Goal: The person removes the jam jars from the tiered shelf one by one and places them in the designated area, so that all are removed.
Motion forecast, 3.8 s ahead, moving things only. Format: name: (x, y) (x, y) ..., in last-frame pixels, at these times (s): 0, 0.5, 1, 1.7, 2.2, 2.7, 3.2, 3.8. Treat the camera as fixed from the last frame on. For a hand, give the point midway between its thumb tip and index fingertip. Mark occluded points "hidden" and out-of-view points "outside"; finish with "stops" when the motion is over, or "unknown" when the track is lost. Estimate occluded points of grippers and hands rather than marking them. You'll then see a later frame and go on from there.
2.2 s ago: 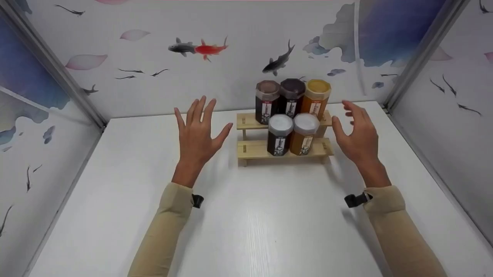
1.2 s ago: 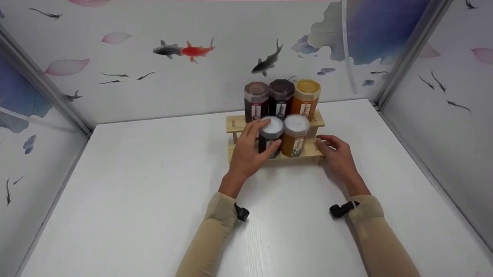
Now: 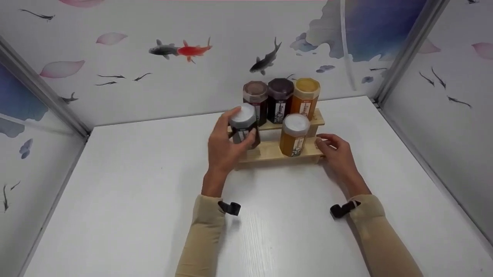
small dark jam jar with white lid: (244, 125) (207, 124) (216, 135) (210, 134) stops
left hand: (250, 121) (213, 118) (223, 130) (214, 128) (211, 128) (211, 125) (241, 126) (288, 142)

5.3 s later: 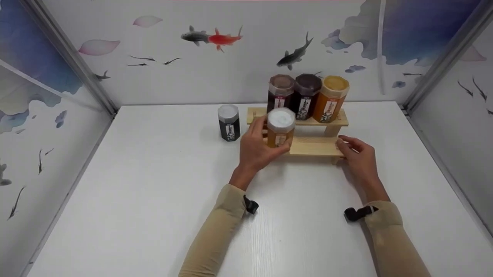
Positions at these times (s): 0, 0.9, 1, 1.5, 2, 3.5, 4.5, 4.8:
small orange jam jar with white lid: (280, 129) (205, 112) (200, 114) (204, 124) stops
dark red jam jar with brown lid: (280, 93) (280, 93) (280, 93) (280, 93) (280, 93) (280, 98) (274, 103) (264, 110)
left hand: (284, 129) (211, 110) (206, 110) (208, 121) (209, 121) (280, 104) (276, 106) (267, 112)

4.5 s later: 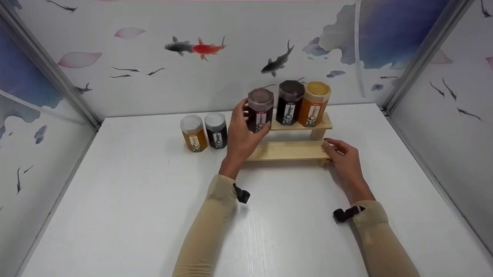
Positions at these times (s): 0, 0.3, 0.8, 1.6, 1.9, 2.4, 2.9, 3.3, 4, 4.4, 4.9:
dark red jam jar with brown lid: (260, 110) (250, 117) (221, 125) (222, 149) stops
dark jam jar with purple lid: (290, 102) (290, 102) (290, 102) (290, 102) (290, 102) (290, 102) (290, 102) (289, 102) (267, 114) (242, 114) (198, 118)
left hand: (262, 113) (253, 118) (225, 126) (226, 149) (227, 149) (240, 127) (281, 111) (290, 105) (270, 116) (246, 116) (204, 120)

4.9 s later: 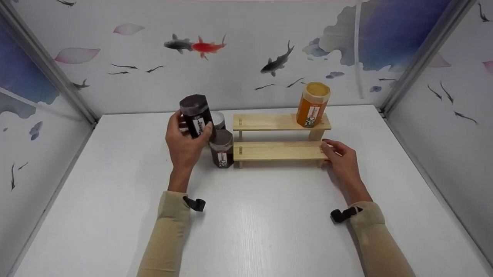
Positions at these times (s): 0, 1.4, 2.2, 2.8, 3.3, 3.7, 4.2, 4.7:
dark jam jar with purple lid: (197, 117) (196, 150) stops
large orange jam jar with yellow lid: (313, 105) (313, 105) (313, 105) (313, 105) (313, 104) (305, 109) (274, 115) (238, 110)
left hand: (203, 119) (202, 148) (256, 121) (305, 112) (314, 106) (309, 114) (278, 118) (242, 113)

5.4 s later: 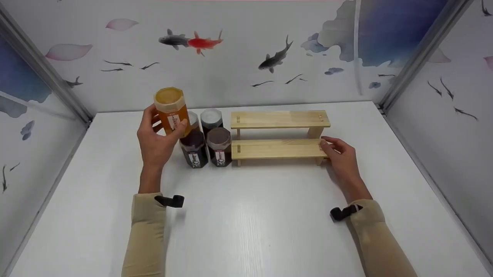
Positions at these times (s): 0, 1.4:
large orange jam jar with yellow lid: (173, 113) (170, 151)
left hand: (179, 114) (176, 150)

